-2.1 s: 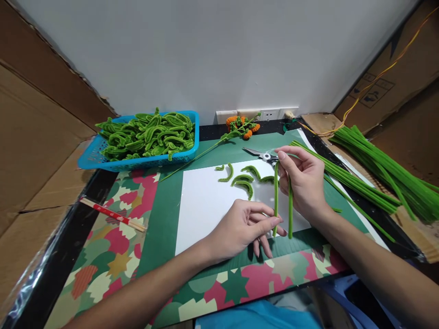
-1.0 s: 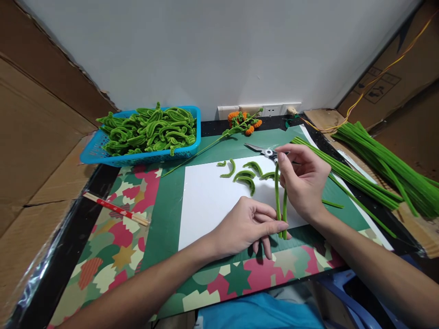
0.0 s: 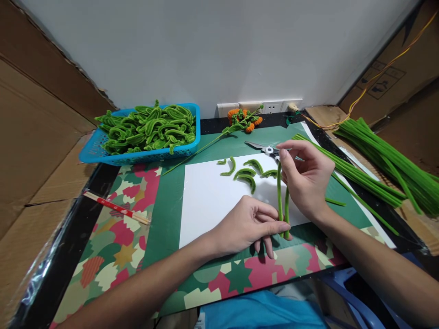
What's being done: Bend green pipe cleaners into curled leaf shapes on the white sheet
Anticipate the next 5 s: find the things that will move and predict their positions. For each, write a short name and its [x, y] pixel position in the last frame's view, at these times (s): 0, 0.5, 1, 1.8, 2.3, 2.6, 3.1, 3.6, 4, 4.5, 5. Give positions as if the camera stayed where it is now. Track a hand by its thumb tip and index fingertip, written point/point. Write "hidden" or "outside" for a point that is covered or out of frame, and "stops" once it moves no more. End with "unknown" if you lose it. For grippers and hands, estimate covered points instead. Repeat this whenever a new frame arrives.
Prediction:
long green pipe cleaner: [283, 197] [281, 200] [282, 201] [281, 198] [279, 200] [279, 200] [279, 203] [273, 195] [275, 196] stops
left hand: [299, 230]/[289, 239] [300, 231]/[287, 239] [302, 234]/[282, 236] [299, 230]/[284, 226] [295, 235]/[284, 231] [292, 244]/[281, 233] [293, 239]/[285, 230] [296, 232]/[283, 221] [296, 239]/[285, 225] [298, 240]/[286, 228] [295, 236]/[285, 229]
right hand: [280, 151]/[277, 151] [275, 153]/[274, 164] [273, 152]/[277, 166] [266, 165]/[266, 157] [265, 172]/[264, 174] [267, 171]/[265, 172] [260, 174]/[260, 177] [273, 148]/[250, 169] [273, 151]/[250, 173] [274, 152]/[261, 175] [273, 152]/[260, 174]

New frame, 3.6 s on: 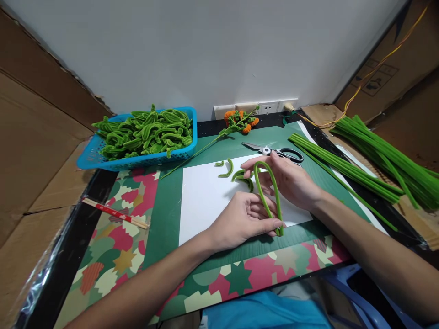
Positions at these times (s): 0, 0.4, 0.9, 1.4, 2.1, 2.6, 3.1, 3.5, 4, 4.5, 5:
long green pipe cleaner: [270, 196] [272, 197] [273, 199] [273, 200] [272, 205] [270, 203] [270, 200] [268, 197] [267, 196] [268, 198] [269, 199]
left hand: [293, 232]/[281, 221] [293, 239]/[284, 225] [296, 240]/[284, 228] [293, 236]/[283, 229] [294, 226]/[284, 227] [292, 221]/[275, 221] [293, 222]/[271, 222] [290, 222]/[282, 220] [288, 223]/[281, 219] stops
right hand: [268, 149]/[246, 171] [268, 152]/[247, 174] [269, 153]/[257, 176] [268, 153]/[256, 175] [263, 157]/[255, 182] [256, 161]/[260, 179] [259, 161]/[274, 185] [261, 157]/[255, 178] [261, 162]/[248, 154] [259, 165]/[249, 161] [263, 165]/[254, 159]

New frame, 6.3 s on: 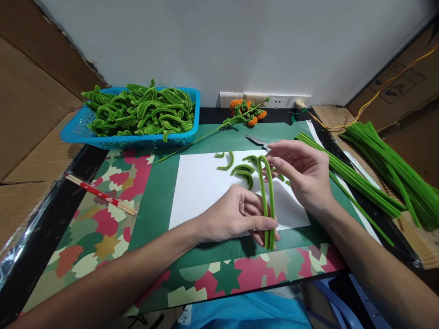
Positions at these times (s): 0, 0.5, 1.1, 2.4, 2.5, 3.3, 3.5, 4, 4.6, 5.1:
long green pipe cleaner: [268, 201] [271, 208] [272, 214] [276, 212] [272, 209] [257, 204] [257, 204] [252, 204] [251, 201] [246, 199]
left hand: [284, 236]/[276, 230] [287, 242]/[280, 237] [289, 250]/[282, 243] [285, 215]/[280, 222] [284, 208]/[281, 213] [273, 192]/[261, 204] [273, 194]/[262, 206] [272, 192]/[264, 207] [270, 194]/[262, 204] [264, 184]/[257, 192]
right hand: [272, 161]/[270, 149] [269, 171]/[261, 163] [267, 172]/[263, 168] [271, 158]/[265, 170] [266, 157]/[262, 168] [254, 170]/[259, 185] [256, 167]/[263, 186] [264, 169]/[272, 182] [263, 163]/[266, 178] [257, 167]/[261, 180]

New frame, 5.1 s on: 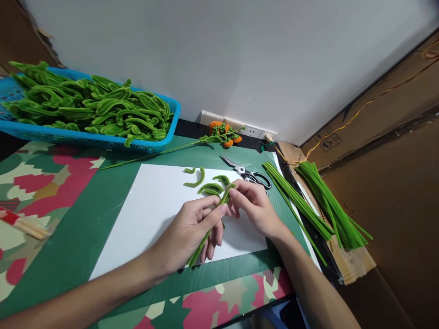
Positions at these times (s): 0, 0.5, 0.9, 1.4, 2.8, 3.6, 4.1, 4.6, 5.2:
long green pipe cleaner: [211, 226] [212, 222] [212, 222] [214, 221] [225, 199] [259, 221] [223, 220] [232, 218] [218, 199]
left hand: [231, 210]/[223, 219] [227, 201]/[221, 219] [225, 201]/[220, 218] [227, 200]/[223, 216] [225, 203]/[227, 219] [222, 203]/[229, 215] [223, 207]/[215, 214] [229, 215]/[220, 216] [203, 189]/[212, 198]
right hand: [226, 192]/[229, 206] [231, 190]/[227, 198] [230, 191]/[226, 199] [227, 197]/[230, 195] [232, 192]/[227, 176] [253, 177]/[250, 171] [216, 225]/[216, 193] [213, 229]/[210, 190] [229, 201]/[225, 202]

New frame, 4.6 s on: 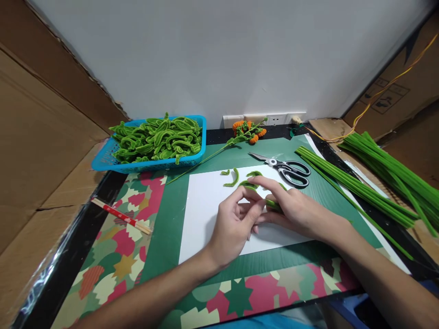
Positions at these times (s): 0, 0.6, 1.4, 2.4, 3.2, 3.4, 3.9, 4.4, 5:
long green pipe cleaner: [272, 205] [255, 189] [257, 191] [256, 195] [261, 193] [263, 194] [264, 196] [268, 208] [269, 210]
left hand: [268, 202]/[261, 205] [240, 182]/[249, 189] [256, 188]/[253, 193] [256, 192]/[254, 197] [262, 197]/[258, 197] [262, 198]/[259, 198] [266, 200]/[263, 200] [273, 208]/[267, 213] [274, 212]/[271, 218]
right hand: [257, 216]/[247, 182] [266, 190]/[263, 191] [271, 189]/[262, 190] [280, 190]/[270, 194] [272, 196]/[266, 200] [274, 197]/[268, 204] [272, 200]/[271, 207] [273, 212]/[281, 222] [270, 211]/[284, 222]

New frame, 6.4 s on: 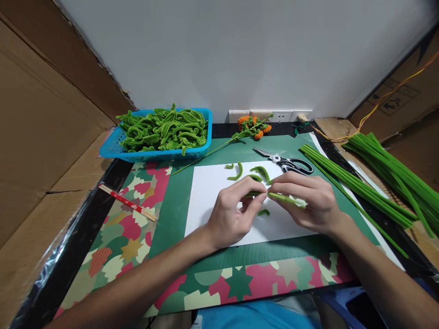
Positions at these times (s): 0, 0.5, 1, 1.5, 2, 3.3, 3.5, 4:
long green pipe cleaner: [269, 195] [267, 194] [263, 186] [265, 188] [263, 187] [280, 178] stops
left hand: [267, 196]/[268, 198] [260, 198]/[269, 199] [264, 185]/[259, 187] [259, 196]/[268, 198] [261, 187]/[261, 190] [262, 181]/[255, 193] stops
right hand: [276, 194]/[267, 197] [264, 190]/[272, 203] [272, 188]/[269, 185] [266, 190]/[268, 196] [261, 188]/[268, 195] [277, 175]/[284, 185] [276, 174]/[284, 186] [270, 178]/[284, 194]

